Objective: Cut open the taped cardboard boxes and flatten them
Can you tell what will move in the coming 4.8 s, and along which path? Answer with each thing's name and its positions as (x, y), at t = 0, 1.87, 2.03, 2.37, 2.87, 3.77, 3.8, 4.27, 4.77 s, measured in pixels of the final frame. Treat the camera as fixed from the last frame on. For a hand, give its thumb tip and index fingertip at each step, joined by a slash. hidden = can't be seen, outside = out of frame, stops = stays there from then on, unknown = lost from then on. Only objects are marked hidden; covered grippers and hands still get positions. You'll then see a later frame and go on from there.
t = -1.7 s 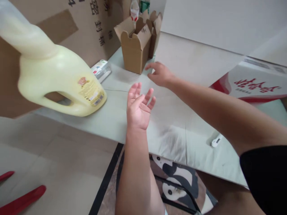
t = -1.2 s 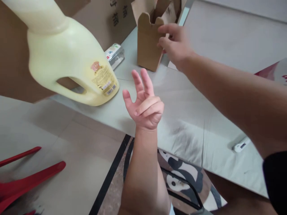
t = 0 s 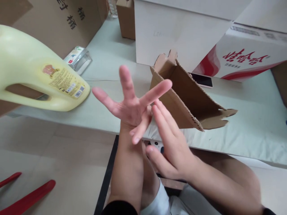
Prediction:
small brown cardboard box: (186, 99) (223, 105) (257, 102) (249, 104) (238, 104) (243, 75) (247, 75) (234, 98) (214, 105)
left hand: (124, 79)/(140, 76) (176, 75)/(185, 86) (185, 79)/(183, 85) (192, 83)/(185, 75) (186, 84)/(187, 82) (182, 80)/(184, 92) (182, 80)/(184, 92) (191, 98)/(179, 100) (188, 86)/(179, 79)

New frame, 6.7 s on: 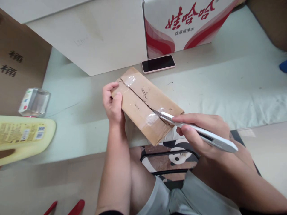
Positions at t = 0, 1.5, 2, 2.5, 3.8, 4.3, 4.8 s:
small brown cardboard box: (146, 106) (134, 111) (152, 96) (149, 96) (149, 99) (149, 106) (135, 94)
white utility knife: (197, 130) (168, 101) stops
left hand: (119, 93)/(116, 86) (98, 96)/(99, 92) unknown
right hand: (180, 126)/(173, 126) (173, 111)/(166, 113) (181, 125)/(172, 100) (172, 122)/(172, 111) (188, 103)/(181, 102) (195, 103)/(187, 104) (195, 92)/(195, 88)

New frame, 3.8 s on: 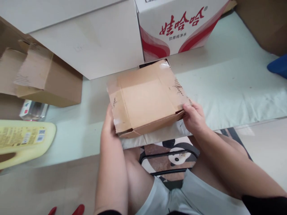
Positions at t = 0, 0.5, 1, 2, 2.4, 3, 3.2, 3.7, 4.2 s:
small brown cardboard box: (146, 100) (145, 107) (132, 96) (256, 71) hidden hidden hidden hidden hidden
small brown cardboard box: (50, 79) (50, 79) (50, 79) (50, 79) (50, 79) (50, 79) (50, 79) (51, 80) (122, 100)
left hand: (115, 97)/(123, 101) (116, 106)/(132, 109) (90, 92)/(104, 90) (101, 96)/(106, 99) (109, 94)/(113, 97) (93, 99)/(96, 102) (70, 107)/(69, 105) (54, 121)/(52, 115) (40, 126)/(55, 112)
right hand: (181, 104)/(175, 103) (188, 103)/(181, 104) (189, 93)/(189, 89) (257, 105)/(263, 114) unknown

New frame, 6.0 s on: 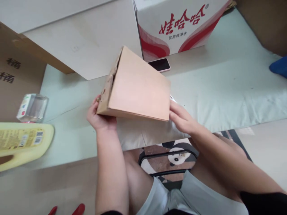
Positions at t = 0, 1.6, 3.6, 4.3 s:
small brown cardboard box: (137, 87) (153, 78) (147, 117) (147, 118)
white utility knife: (173, 99) hidden hidden (207, 146)
right hand: (167, 110)/(155, 102) (178, 113)/(168, 94) unknown

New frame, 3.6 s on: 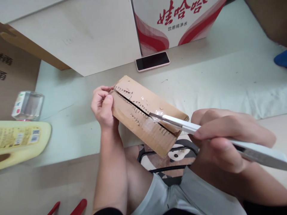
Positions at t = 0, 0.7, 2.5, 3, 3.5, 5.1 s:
small brown cardboard box: (146, 113) (146, 115) (117, 129) (135, 109) (151, 84) (136, 96)
white utility knife: hidden (208, 142) (175, 94) stops

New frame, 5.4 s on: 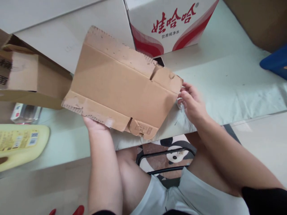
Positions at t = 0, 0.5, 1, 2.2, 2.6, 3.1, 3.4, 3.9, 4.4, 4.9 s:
small brown cardboard box: (123, 87) (185, 83) hidden hidden hidden hidden hidden hidden hidden hidden
small brown cardboard box: (39, 81) (39, 81) (39, 81) (45, 91) (132, 121) (139, 122) (130, 118) (141, 107) stops
left hand: (79, 98)/(90, 86) (84, 102)/(89, 105) (85, 101)/(90, 105) (40, 134)/(38, 130) (29, 124)/(32, 123) (89, 104)/(100, 107) unknown
right hand: (178, 92)/(178, 89) (227, 98)/(228, 102) unknown

